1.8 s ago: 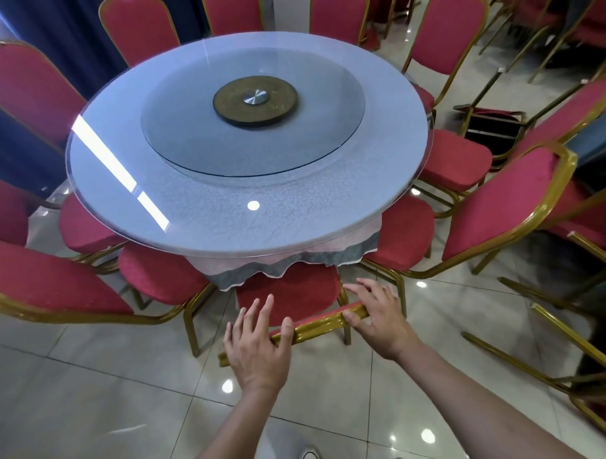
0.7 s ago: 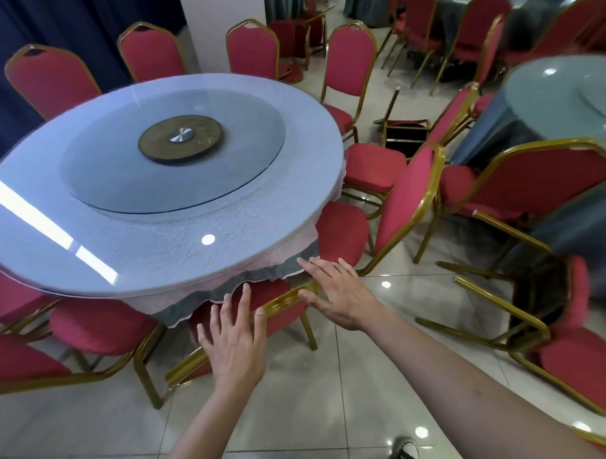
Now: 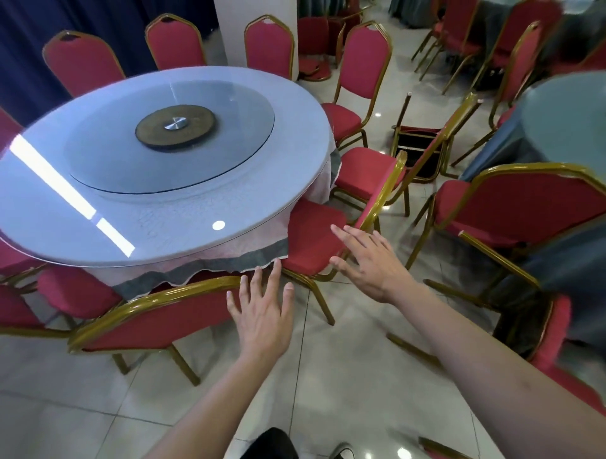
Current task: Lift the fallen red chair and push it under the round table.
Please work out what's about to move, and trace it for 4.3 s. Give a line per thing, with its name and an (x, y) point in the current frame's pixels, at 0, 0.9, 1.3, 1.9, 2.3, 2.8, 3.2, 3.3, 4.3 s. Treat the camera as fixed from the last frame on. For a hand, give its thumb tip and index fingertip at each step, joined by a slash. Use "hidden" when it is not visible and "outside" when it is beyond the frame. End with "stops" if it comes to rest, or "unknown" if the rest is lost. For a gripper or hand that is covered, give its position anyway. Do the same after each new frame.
red chair with gold frame: (333, 232) (333, 232) (333, 232) (335, 219) (319, 221) (324, 215) stops
left hand: (287, 284)/(276, 258) (365, 199)/(352, 183) (393, 184)/(374, 174) (363, 188)/(345, 184) (332, 190)/(315, 184) (336, 173)/(319, 164) (351, 147)/(336, 137) (355, 141)/(340, 131) (441, 99)/(427, 95)
right hand: (333, 255)/(334, 226) (390, 174)/(385, 158) (397, 163)/(387, 154) (383, 161)/(374, 152) (357, 164)/(350, 158) (358, 158)/(349, 151) (367, 131)/(360, 123) (371, 124)/(364, 116) (445, 90)/(438, 85)

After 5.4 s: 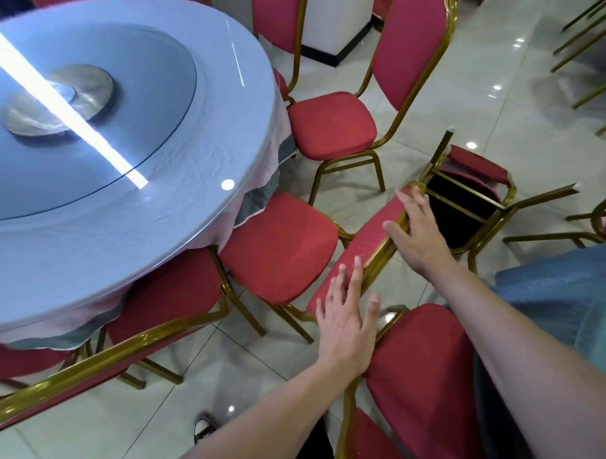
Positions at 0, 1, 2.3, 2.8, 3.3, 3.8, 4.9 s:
red chair with gold frame: (312, 257) (279, 221) (285, 222) stops
left hand: (377, 292)/(361, 259) (307, 211)/(294, 189) (251, 107)/(245, 90) (317, 72)/(302, 56) (380, 51)/(360, 39) outside outside
right hand: (386, 219)/(397, 190) (326, 158)/(339, 142) (309, 99)/(318, 76) (363, 61)/(363, 43) (408, 29)/(400, 17) outside outside

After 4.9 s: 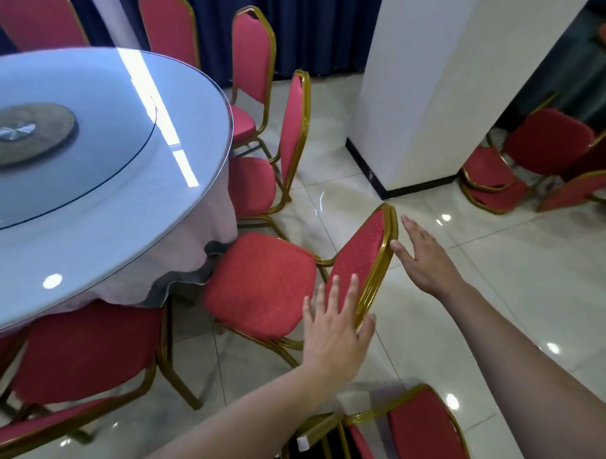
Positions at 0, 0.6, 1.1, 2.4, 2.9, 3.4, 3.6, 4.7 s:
red chair with gold frame: (303, 282) (301, 283) (252, 258) (231, 266) stops
left hand: (374, 308)/(353, 270) (341, 319)/(355, 268) (259, 289)/(267, 238) (302, 296)/(315, 262) (314, 370)/(342, 337) outside outside outside
right hand: (391, 242)/(403, 217) (370, 236)/(379, 211) (289, 210)/(303, 189) (356, 276)/(388, 263) (384, 429)/(438, 432) outside outside outside

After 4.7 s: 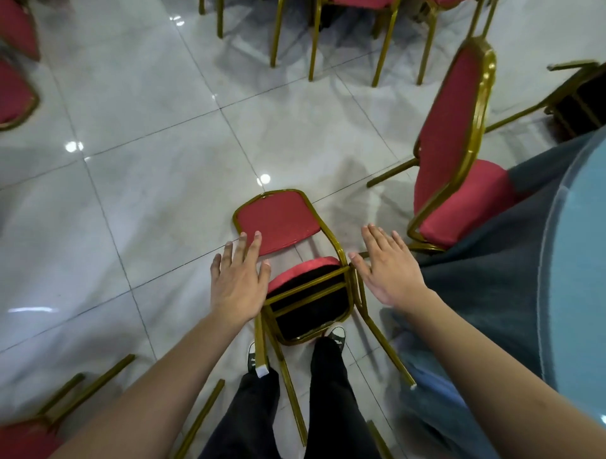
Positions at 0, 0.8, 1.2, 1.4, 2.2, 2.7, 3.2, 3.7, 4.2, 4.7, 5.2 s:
red chair with gold frame: (303, 284) (303, 284) (303, 278) (302, 280) (300, 236) (312, 187) (330, 185) (338, 199) (342, 228) (334, 264) (343, 284)
left hand: (265, 258)/(254, 230) (258, 226)/(247, 217) (257, 232)/(245, 225) (255, 231)/(243, 225) (256, 186)/(230, 179) (272, 129)/(237, 114) (282, 77)/(265, 91) (278, 55)/(276, 72) (333, 127)/(330, 90) (303, 211)/(308, 167) (288, 259)/(304, 225)
right hand: (354, 250)/(365, 222) (305, 214)/(313, 206) (297, 220)/(303, 209) (298, 217)/(307, 205) (314, 174)/(335, 176) (350, 127)/(371, 134) (396, 146)/(399, 154) (482, 69)/(460, 90) (449, 114)/(436, 147) (417, 272)/(416, 259) (321, 367)/(343, 359)

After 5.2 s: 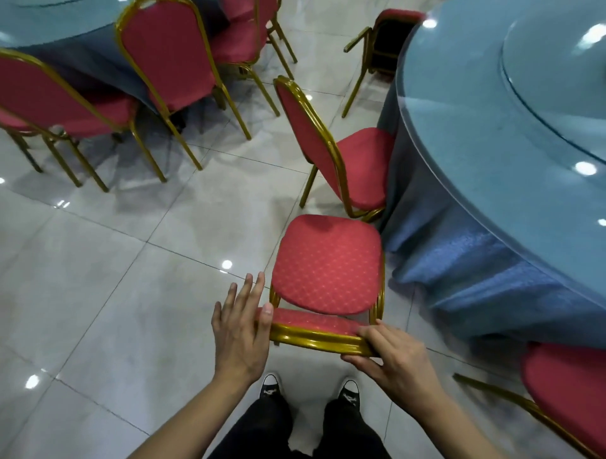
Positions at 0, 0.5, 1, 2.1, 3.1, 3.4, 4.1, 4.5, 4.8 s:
red chair with gold frame: (327, 289) (315, 288) (325, 330) (406, 305) (444, 289) (437, 291) (419, 286) stops
left hand: (263, 302)/(259, 273) (238, 322)/(248, 290) (222, 354)/(249, 327) (366, 290)/(380, 267) (432, 279)/(438, 255) (417, 279)/(424, 254) (362, 222)/(381, 202) (309, 152)/(329, 136) (297, 115)/(316, 101)
right hand: (345, 354)/(358, 337) (307, 376)/(325, 354) outside/(288, 438) (401, 377)/(430, 360) (482, 356)/(513, 339) (461, 358)/(492, 339) (408, 256)/(442, 241) (343, 181)/(376, 171) (332, 144)/(360, 136)

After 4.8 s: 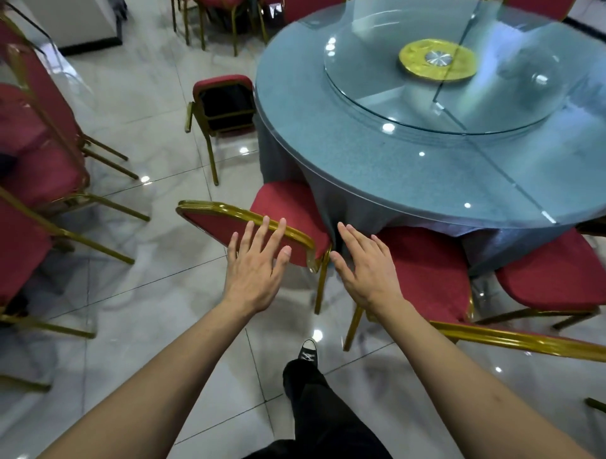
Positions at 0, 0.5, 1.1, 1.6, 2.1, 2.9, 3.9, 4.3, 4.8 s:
red chair with gold frame: (275, 225) (275, 225) (273, 225) (270, 233) (265, 222) (271, 196) (271, 185) (270, 184) (257, 171)
left hand: (284, 245)/(280, 217) (250, 196)/(250, 179) (219, 187)/(228, 175) (197, 199)/(212, 184) (188, 172)/(206, 163) (212, 142)/(230, 136) (223, 135)/(240, 133) (221, 133)/(237, 128) (211, 102)/(227, 97)
right hand: (335, 251)/(342, 223) (300, 216)/(307, 198) (271, 213)/(282, 202) (241, 233)/(265, 228) (217, 211)/(247, 213) (231, 173)/(256, 170) (242, 167)/(268, 168) (240, 166)/(266, 165) (234, 131)/(257, 127)

